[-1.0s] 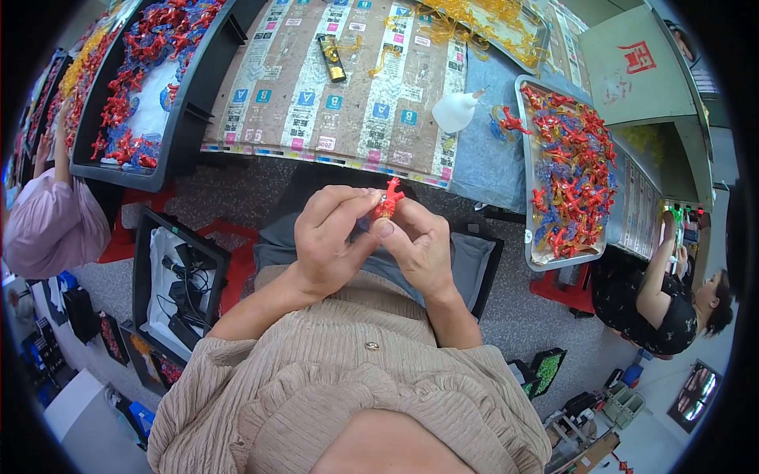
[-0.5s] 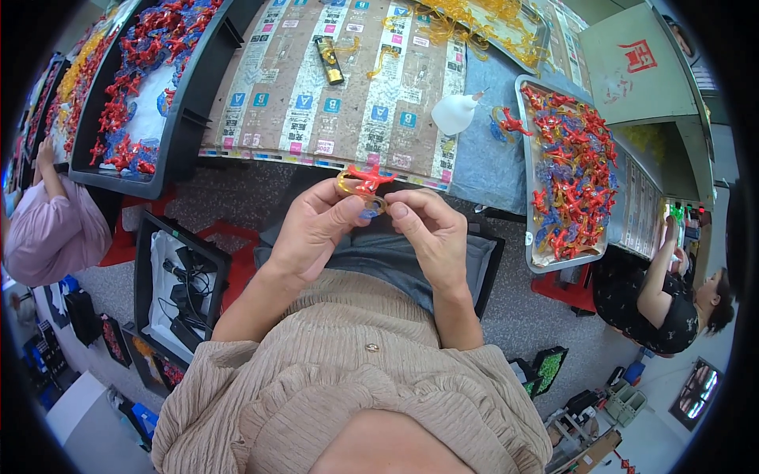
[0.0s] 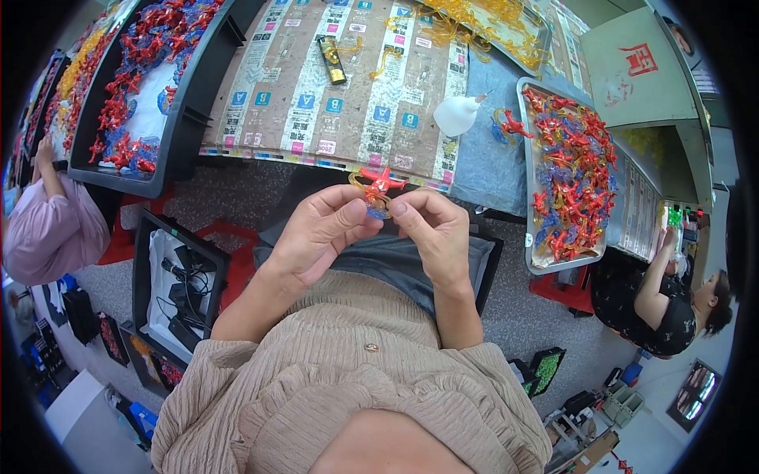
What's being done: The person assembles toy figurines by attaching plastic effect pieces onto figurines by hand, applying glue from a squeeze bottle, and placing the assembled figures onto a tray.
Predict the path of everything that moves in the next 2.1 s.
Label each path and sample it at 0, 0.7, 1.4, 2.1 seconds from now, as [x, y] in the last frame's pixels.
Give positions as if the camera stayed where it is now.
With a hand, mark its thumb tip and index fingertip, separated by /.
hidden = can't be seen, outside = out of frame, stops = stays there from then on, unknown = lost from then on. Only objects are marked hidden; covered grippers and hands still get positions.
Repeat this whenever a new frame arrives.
red toy figurine with blue and yellow effect pieces: [377, 190] [390, 190] [394, 191] [384, 188]
left hand: [359, 203]/[373, 195] [361, 184]/[387, 191] [365, 183]/[391, 195] [376, 212]/[372, 189]
right hand: [395, 206]/[392, 205] [405, 196]/[404, 208] stops

